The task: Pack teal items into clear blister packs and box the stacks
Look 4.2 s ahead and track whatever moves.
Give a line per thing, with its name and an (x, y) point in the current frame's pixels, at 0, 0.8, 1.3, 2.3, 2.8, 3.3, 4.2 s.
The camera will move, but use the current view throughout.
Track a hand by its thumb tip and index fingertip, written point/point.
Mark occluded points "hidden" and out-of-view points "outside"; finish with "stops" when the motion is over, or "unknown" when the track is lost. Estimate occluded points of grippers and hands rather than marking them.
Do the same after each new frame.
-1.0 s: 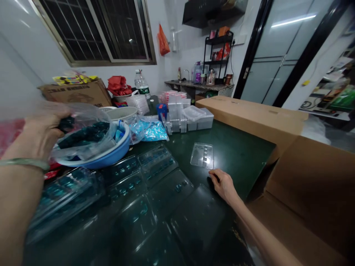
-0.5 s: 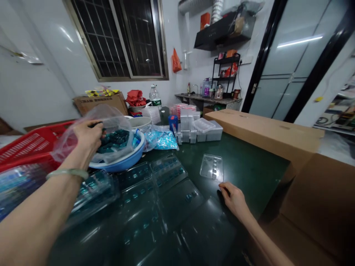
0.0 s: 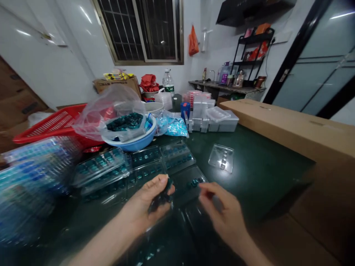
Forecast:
handful of teal plastic pieces: (161, 198) (183, 207) (180, 210) (177, 206) (180, 209) (181, 208) (180, 224)
teal plastic piece: hidden (196, 192) (194, 197) (189, 203) (190, 203) (192, 204) (195, 205)
left hand: (170, 179)/(168, 181) (193, 191)/(194, 191) (192, 189)/(188, 201) (188, 205)/(188, 207) (188, 208)/(189, 220) (187, 209)/(191, 214) (191, 206)/(193, 212)
right hand: (205, 199)/(201, 188) (201, 193)/(202, 195) (198, 204)/(193, 198) (196, 206)/(197, 213) (193, 205)/(193, 199) (200, 206)/(194, 203) (200, 213)/(197, 199)

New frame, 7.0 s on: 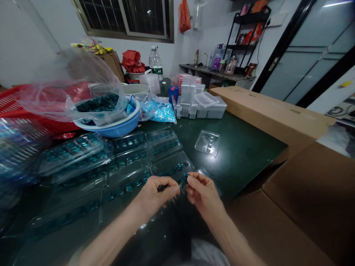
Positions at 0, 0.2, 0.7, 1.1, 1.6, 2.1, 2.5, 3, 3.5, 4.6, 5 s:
handful of teal plastic pieces: (163, 188) (155, 189) (165, 189) (156, 210) (165, 201) (167, 218) (141, 210) (147, 214) (155, 217) (174, 218) (174, 202)
teal plastic piece: (185, 180) (194, 171) (186, 179) (193, 174) (185, 189) (187, 195) (197, 201) (190, 201) (191, 202) hidden hidden
left hand: (180, 187)/(179, 196) (175, 184)/(173, 195) (182, 185)/(183, 190) (174, 188)/(170, 197) (184, 198)/(187, 191) (180, 194)/(183, 197) (145, 197)/(156, 188) (155, 199)/(162, 196) (161, 200)/(167, 195) (183, 195)/(182, 200) (189, 198)/(186, 201)
right hand: (189, 178)/(188, 176) (197, 173)/(198, 171) (192, 180)/(190, 176) (198, 177)/(197, 173) (190, 186)/(186, 184) (194, 194)/(190, 191) (200, 203)/(194, 199) (192, 202)/(189, 202) (198, 202)/(190, 198) (193, 209)/(188, 198) (188, 204)/(185, 195)

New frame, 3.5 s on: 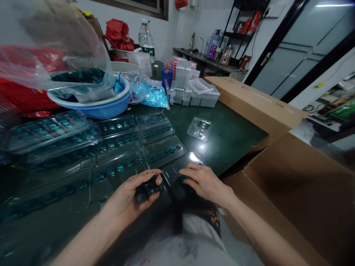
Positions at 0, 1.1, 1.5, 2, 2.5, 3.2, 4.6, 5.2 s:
handful of teal plastic pieces: (147, 189) (166, 189) (166, 176) (163, 179) (163, 185) (164, 174) (177, 208) (171, 181)
teal plastic piece: hidden (179, 174) (179, 172) (176, 173) (176, 174) (194, 171) (187, 175) hidden
left hand: (153, 174)/(160, 172) (175, 170)/(174, 175) (181, 173)/(177, 176) (175, 178)/(179, 176) (175, 171)/(174, 173) (167, 163)/(173, 162) (185, 197)/(189, 195) (175, 162)/(181, 168)
right hand: (188, 177)/(181, 175) (184, 181)/(180, 172) (180, 178)/(177, 171) (181, 180)/(171, 177) (182, 181)/(176, 168) (202, 171)/(194, 166) (188, 174)/(188, 176) (191, 179)/(184, 171)

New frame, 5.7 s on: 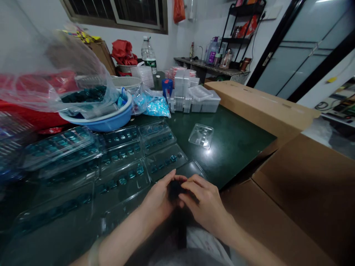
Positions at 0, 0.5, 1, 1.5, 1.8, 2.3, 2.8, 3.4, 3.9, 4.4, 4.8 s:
handful of teal plastic pieces: (170, 195) (171, 194) (174, 183) (163, 188) (177, 194) (191, 179) (170, 170) (170, 179) (174, 186) (179, 185) (179, 178)
teal plastic piece: hidden (181, 185) (184, 182) (194, 180) (192, 181) (202, 171) (197, 181) (194, 182) hidden hidden hidden
right hand: (185, 191)/(180, 192) (188, 180)/(189, 184) (190, 178)/(191, 182) (202, 176)/(201, 180) (198, 176)/(197, 181) (211, 175)/(207, 166) (201, 181)/(198, 179) (197, 179)/(192, 181) (198, 180)/(190, 172) (196, 183)/(193, 185) (198, 181)/(196, 183)

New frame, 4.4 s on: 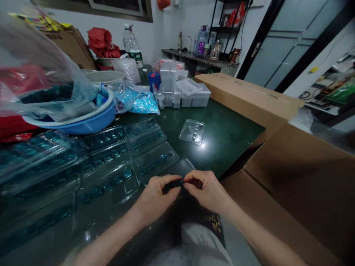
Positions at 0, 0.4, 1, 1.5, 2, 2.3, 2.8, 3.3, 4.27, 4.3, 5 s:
handful of teal plastic pieces: (168, 188) (168, 181) (171, 179) (173, 193) (177, 199) (177, 178) (153, 173) (157, 177) (123, 181) (125, 180) (143, 195)
clear blister tray: (177, 181) (177, 181) (177, 181) (177, 181) (177, 181) (177, 181) (177, 181) (177, 181) (177, 182) (177, 182) (191, 182)
teal plastic piece: (181, 183) (181, 179) (180, 177) (182, 179) (189, 186) (191, 181) (192, 173) (191, 174) (207, 177) stops
left hand: (182, 187)/(183, 178) (182, 181)/(182, 175) (177, 179)/(185, 174) (187, 179)/(190, 189) (193, 189)/(194, 199) (190, 178)/(191, 180) (162, 164)/(166, 160) (167, 168)/(170, 165) (130, 171)/(133, 163) (132, 171)/(136, 164) (151, 182)/(149, 178)
right hand: (186, 184)/(184, 186) (189, 181)/(186, 183) (186, 179)/(184, 182) (191, 183)/(185, 176) (194, 191)/(188, 181) (197, 182)/(192, 175) (194, 174)/(191, 172) (194, 174)/(189, 176) (199, 191)/(197, 196) (199, 192)/(197, 196) (217, 198)/(210, 196)

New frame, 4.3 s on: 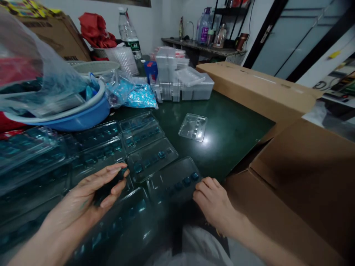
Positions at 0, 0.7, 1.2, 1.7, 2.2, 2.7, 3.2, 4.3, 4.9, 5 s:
handful of teal plastic pieces: (110, 186) (133, 203) (151, 206) (134, 225) (142, 215) (149, 207) (155, 200) hidden (118, 152) (130, 153)
clear blister tray: (175, 185) (189, 187) (188, 181) (186, 183) (184, 183) (186, 183) (184, 192) hidden hidden hidden
teal plastic piece: hidden hidden hidden hidden hidden hidden hidden hidden (133, 147) (145, 149)
left hand: (120, 175)/(125, 166) (142, 186)/(142, 181) (168, 184)/(164, 185) (154, 199)/(156, 202) (168, 213)/(174, 214) (176, 209)/(178, 216) (173, 198)/(174, 207) unknown
right hand: (199, 196)/(197, 201) (220, 206)/(212, 204) (205, 198)/(196, 197) (188, 195)/(189, 202) (196, 202)/(185, 203) (191, 203)/(193, 207) (193, 195)/(194, 198) (3, 1)/outside (136, 149)/(139, 151) (150, 148)/(152, 151)

